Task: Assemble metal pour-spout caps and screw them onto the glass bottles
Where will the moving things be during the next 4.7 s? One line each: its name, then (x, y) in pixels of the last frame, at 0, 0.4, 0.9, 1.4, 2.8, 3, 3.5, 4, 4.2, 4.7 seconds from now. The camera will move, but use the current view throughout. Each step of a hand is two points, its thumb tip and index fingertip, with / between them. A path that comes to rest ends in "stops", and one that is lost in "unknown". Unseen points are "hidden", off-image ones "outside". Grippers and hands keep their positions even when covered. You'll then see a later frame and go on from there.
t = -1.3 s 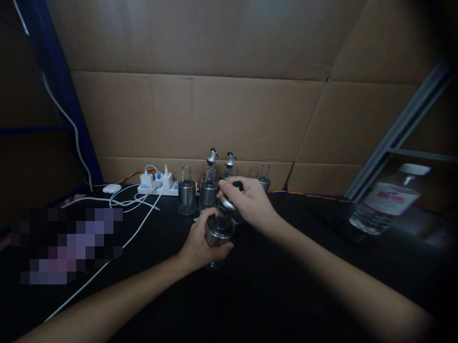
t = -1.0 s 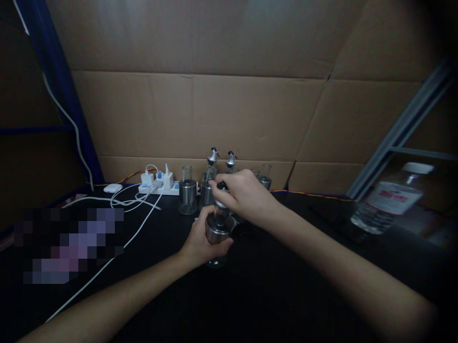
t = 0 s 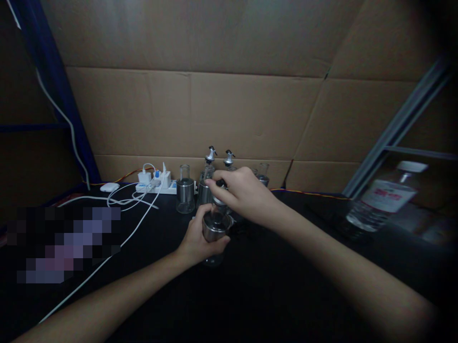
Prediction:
glass bottle with steel sleeve: (215, 232) (215, 231) (217, 229) (219, 227) (226, 234) (230, 230) (288, 107) (250, 142) (247, 150) (244, 164)
metal pour-spout cap: (221, 193) (229, 189) (243, 204) (234, 232) hidden hidden (235, 235) stops
left hand: (228, 237)/(218, 213) (227, 237)/(218, 213) (227, 236)/(216, 212) (227, 236)/(215, 211) (230, 249)/(216, 209) (214, 232)/(211, 202) (212, 221)/(215, 205) (214, 223)/(217, 207) (215, 224)/(220, 208) (215, 225)/(220, 210)
right hand: (207, 181)/(213, 190) (219, 171)/(219, 187) (236, 195)/(237, 203) (228, 238)/(221, 235) (218, 218)/(212, 212) (231, 206)/(223, 203) (309, 85)/(309, 84) (248, 127)/(252, 127) (244, 138)/(247, 137) (240, 155)/(248, 154)

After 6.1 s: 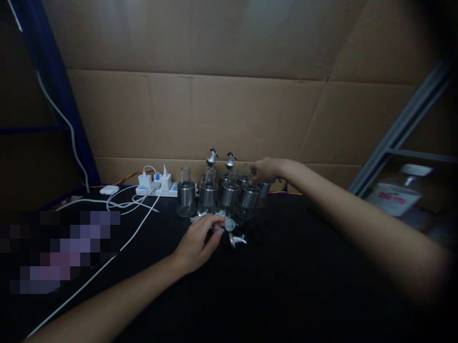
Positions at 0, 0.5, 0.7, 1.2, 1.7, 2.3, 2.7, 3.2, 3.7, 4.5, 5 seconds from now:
glass bottle with steel sleeve: (250, 196) (264, 193) (284, 182) (287, 191) (280, 191) (281, 188) (281, 188) (281, 188) (281, 188) (277, 187) (276, 184)
glass bottle with steel sleeve: (229, 194) (229, 194) (229, 194) (229, 194) (229, 194) (230, 194) (245, 185) (294, 198) (292, 201) (288, 199) (288, 199)
right hand: (248, 184)/(255, 179) (267, 175)/(273, 175) (288, 157)/(296, 160) (290, 172)/(300, 176) (280, 173)/(285, 175) (227, 177)/(227, 173) (248, 168)/(252, 163) (291, 178)/(296, 174) (291, 183)/(298, 181) (275, 160)/(280, 158) (207, 177)/(207, 170)

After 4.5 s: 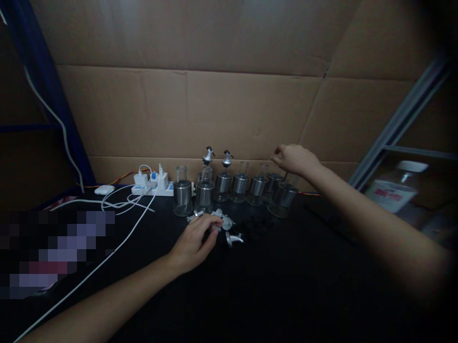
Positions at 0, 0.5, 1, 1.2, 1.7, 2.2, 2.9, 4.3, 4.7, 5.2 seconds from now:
glass bottle with steel sleeve: (204, 194) (204, 193) (215, 177) (240, 172) (264, 187) (262, 194) stops
glass bottle with steel sleeve: (182, 193) (182, 193) (182, 193) (182, 193) (182, 193) (182, 193) (182, 193) (191, 171) (242, 180) (245, 192)
right hand: (272, 157)/(277, 155) (203, 176)/(203, 168) (221, 153)/(223, 150) (242, 144)/(247, 142) (265, 164)/(271, 163) (264, 172)/(269, 174) (263, 173)/(267, 169) (200, 147)/(201, 141) (242, 153)/(243, 150) (247, 171)/(250, 168)

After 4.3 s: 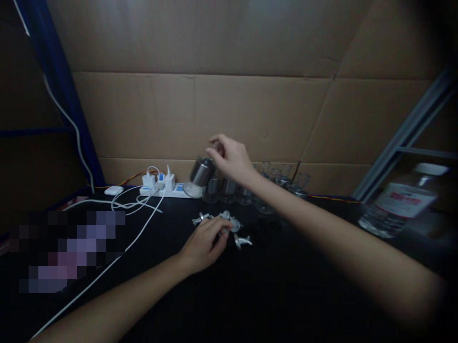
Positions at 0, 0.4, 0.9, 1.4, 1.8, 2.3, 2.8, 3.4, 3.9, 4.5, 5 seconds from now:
glass bottle with steel sleeve: (296, 191) (296, 191) (296, 191) (296, 191) (296, 191) (296, 191) (296, 191) (296, 191) (297, 201) (291, 196) (295, 193)
glass bottle with steel sleeve: (202, 173) (251, 183) (254, 195) stops
right hand: (209, 149)/(209, 143) (250, 156)/(252, 152) (255, 173)/(258, 170) (252, 175)/(255, 172) (249, 172)/(253, 169) (254, 169)/(258, 165) (275, 179)/(268, 169) (288, 177)/(292, 160) (286, 210)/(294, 204) (282, 203)/(289, 200) (300, 187)/(314, 168)

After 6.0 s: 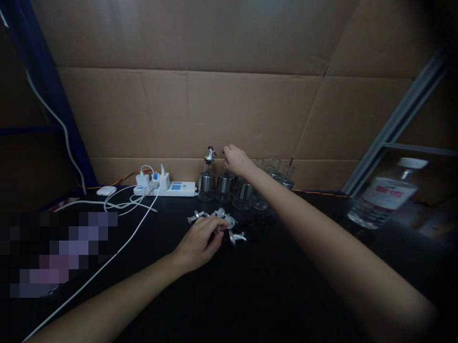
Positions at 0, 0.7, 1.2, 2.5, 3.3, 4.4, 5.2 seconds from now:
glass bottle with steel sleeve: (225, 183) (225, 193) (240, 209) (222, 241) stops
metal pour-spout cap: (227, 157) (232, 164) (263, 155) (227, 203) (222, 204) (225, 200) (246, 180)
left hand: (221, 233)/(230, 228) (221, 232)/(230, 230) (218, 234)/(215, 205) (234, 254)/(225, 221) (235, 251)/(223, 223) (234, 251)/(223, 220) (235, 266)/(227, 218)
right hand: (228, 158)/(223, 154) (224, 168)/(228, 162) (239, 162)/(248, 151) (217, 183)/(220, 197) (209, 186)/(215, 191) (209, 181)/(214, 191) (247, 165)/(247, 172)

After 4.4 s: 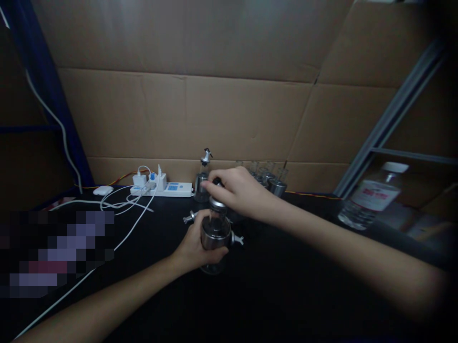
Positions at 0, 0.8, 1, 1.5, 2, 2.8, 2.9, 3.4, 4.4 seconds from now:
glass bottle with steel sleeve: (215, 237) (217, 238) (212, 233) (189, 212) (196, 223) (215, 184) (223, 181) (220, 186) (220, 186)
metal pour-spout cap: (218, 199) (238, 180) (237, 214) (204, 252) (205, 244) (208, 232) stops
left hand: (228, 249)/(218, 219) (228, 264)/(222, 217) (224, 250)/(215, 217) (204, 220)/(186, 200) (212, 231)/(194, 205) (197, 211)/(195, 193) (199, 211)/(198, 195) (200, 211)/(201, 197) (202, 213)/(206, 200)
right hand: (203, 181)/(208, 191) (240, 166)/(240, 173) (240, 208)/(238, 210) (206, 258)/(202, 250) (205, 240)/(204, 210) (211, 195)/(219, 173) (216, 192)/(225, 174) (213, 197)/(223, 185) (214, 204)/(214, 198)

